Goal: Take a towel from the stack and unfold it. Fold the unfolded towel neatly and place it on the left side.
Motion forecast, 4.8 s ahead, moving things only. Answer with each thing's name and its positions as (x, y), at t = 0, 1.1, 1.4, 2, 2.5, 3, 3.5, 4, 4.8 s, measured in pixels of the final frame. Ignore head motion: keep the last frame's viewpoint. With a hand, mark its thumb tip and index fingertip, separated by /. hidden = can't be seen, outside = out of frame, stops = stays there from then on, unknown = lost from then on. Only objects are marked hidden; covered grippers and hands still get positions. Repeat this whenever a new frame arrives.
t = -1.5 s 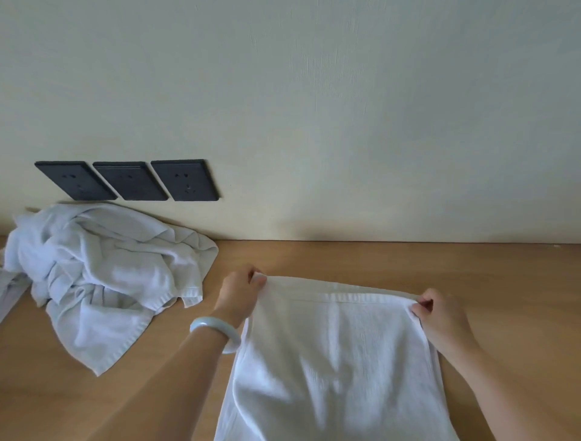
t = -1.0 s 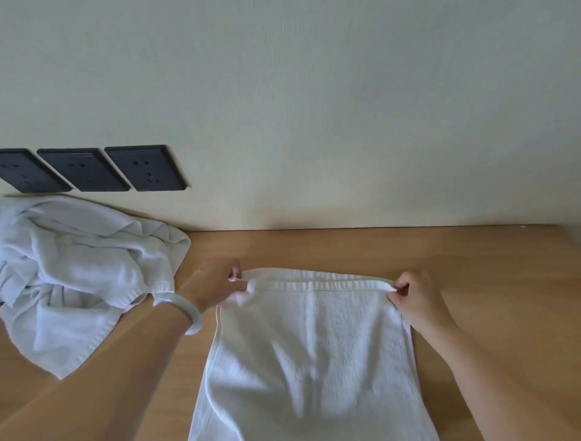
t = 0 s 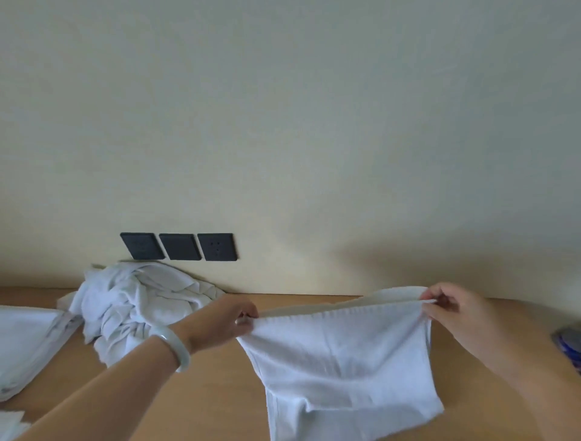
white hand towel: (345, 364) (334, 325) (324, 311) (324, 366) (327, 325) (328, 408) (317, 420) (315, 418) (318, 425)
left hand: (250, 320)/(257, 321) (219, 258)/(207, 264) (203, 254)/(191, 245) (198, 250)/(196, 254) (191, 271)/(192, 277) (230, 287)/(229, 287) (244, 321)/(244, 310) (292, 434)/(283, 396) outside
right hand: (424, 310)/(420, 309) (472, 252)/(483, 254) (463, 259)/(466, 244) (475, 274)/(475, 260) (494, 297)/(491, 288) (438, 303)/(435, 292) (378, 335)/(384, 321) (323, 432)/(330, 402) outside

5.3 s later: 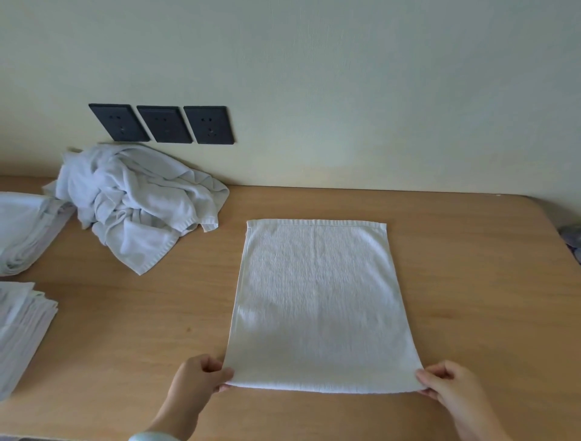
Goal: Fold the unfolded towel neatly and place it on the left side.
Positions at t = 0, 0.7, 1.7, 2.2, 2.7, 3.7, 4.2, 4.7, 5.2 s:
white hand towel: (320, 305) (319, 305) (300, 288) (298, 284) (297, 306) (318, 308) (323, 317) (343, 312) (338, 309)
left hand: (228, 383)/(219, 381) (222, 376)/(211, 383) (243, 261)/(243, 252) (250, 246)/(249, 234) (238, 348)/(237, 351) (280, 314)/(275, 282) (351, 305)/(351, 283) (404, 267)/(390, 236) (392, 262)/(376, 233)
right hand: (420, 384)/(427, 386) (420, 382)/(432, 391) (257, 226)/(255, 213) (257, 225)/(258, 228) (250, 231)/(253, 221) (299, 326)/(323, 305) (420, 376)/(428, 358) (428, 372)/(448, 401) (443, 348)/(446, 336)

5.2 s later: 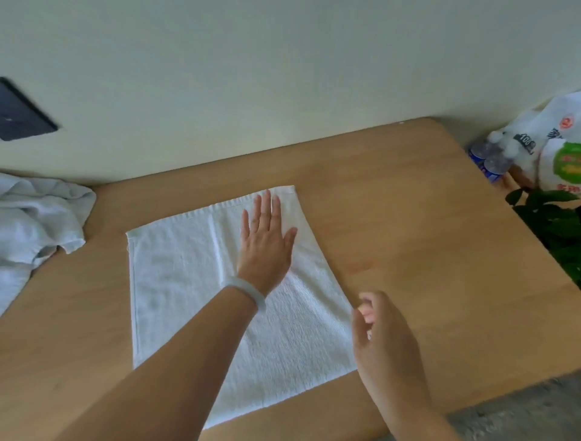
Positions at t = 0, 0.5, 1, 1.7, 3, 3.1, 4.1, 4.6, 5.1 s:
white hand towel: (236, 300) (236, 305) (231, 306) (232, 307) (223, 319) (229, 319) (286, 292) (279, 291) (234, 309)
left hand: (291, 227)/(271, 198) (175, 339)/(159, 310) (145, 302)/(128, 275) (156, 299)/(133, 273) (158, 386)/(160, 357) (180, 373)/(184, 348) (356, 359)/(353, 330) (267, 276)/(266, 240) (212, 336)/(192, 322)
right hand: (354, 308)/(359, 292) (301, 284)/(321, 258) (288, 252)/(306, 222) (272, 239)/(287, 209) (158, 268)/(154, 261) (174, 244)/(160, 243) (305, 215)/(301, 196) (315, 255)/(313, 235) (282, 286)/(275, 273)

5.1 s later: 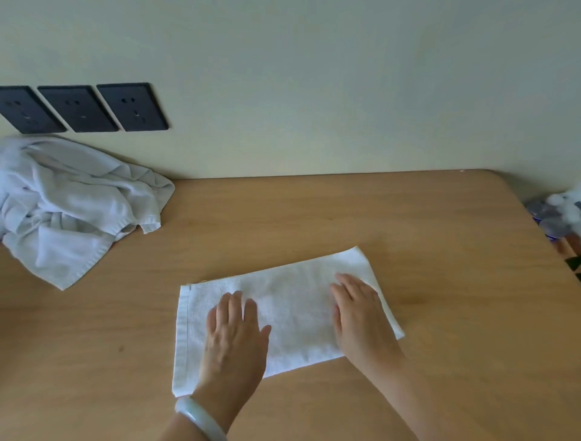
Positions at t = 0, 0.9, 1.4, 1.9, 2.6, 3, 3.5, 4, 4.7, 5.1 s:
white hand towel: (286, 314) (285, 318) (273, 319) (275, 318) (275, 321) (277, 323) (278, 323) (278, 324) (285, 319) (280, 323)
left hand: (262, 335)/(246, 318) (231, 310)/(217, 281) (371, 312)/(369, 274) (370, 310)/(364, 271) (302, 330)/(299, 295) (153, 366)/(152, 348) (164, 384)/(162, 370) (159, 381)/(155, 398) (217, 308)/(187, 284) (202, 320)/(188, 330)
right hand: (337, 302)/(329, 288) (382, 289)/(381, 273) (386, 336)/(395, 341) (387, 337)/(390, 347) (314, 290)/(317, 268) (278, 303)/(280, 272) (197, 332)/(192, 303) (196, 333)/(192, 302) (364, 293)/(378, 273) (351, 296)/(355, 304)

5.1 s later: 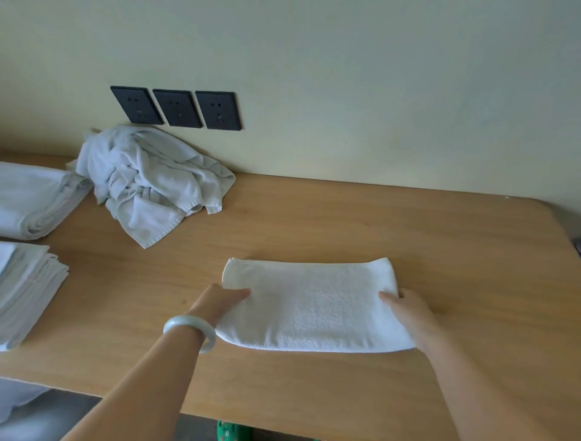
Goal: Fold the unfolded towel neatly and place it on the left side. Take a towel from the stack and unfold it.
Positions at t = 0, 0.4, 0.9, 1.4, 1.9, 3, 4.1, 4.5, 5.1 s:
white hand towel: (313, 306) (258, 298) outside outside outside outside outside stops
white hand towel: hidden hidden hidden hidden hidden hidden (81, 149) (131, 144) (78, 109)
left hand: (250, 290)/(237, 297) (189, 279)/(185, 283) outside outside outside outside (28, 199)/(40, 170) (120, 148)/(123, 127) (60, 65)/(78, 57)
right hand: (379, 294)/(381, 303) (329, 252)/(333, 264) (94, 240)/(93, 245) outside outside outside/(6, 252) (54, 193)/(94, 174) (129, 167)/(140, 162) (119, 104)/(125, 116)

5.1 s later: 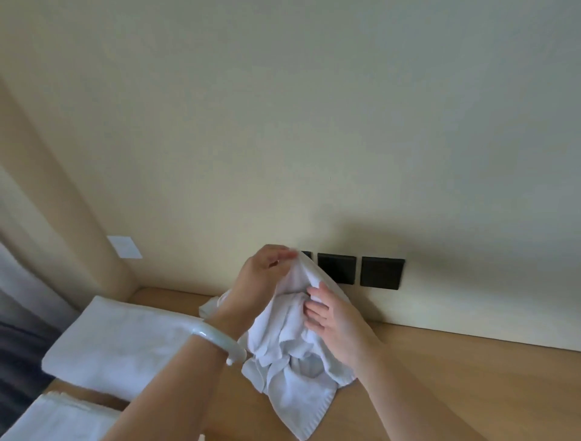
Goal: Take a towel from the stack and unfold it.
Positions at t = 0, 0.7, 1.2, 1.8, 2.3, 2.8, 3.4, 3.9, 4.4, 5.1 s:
white hand towel: (295, 305) (467, 375) outside outside outside outside outside outside outside outside
left hand: (284, 264)/(298, 254) (457, 348)/(413, 276) outside (564, 426)/(562, 438) outside (482, 433)/(515, 394) outside (425, 440)/outside outside outside
right hand: (315, 287)/(305, 290) (501, 277)/(478, 277) outside outside outside/(555, 436) outside outside outside outside outside

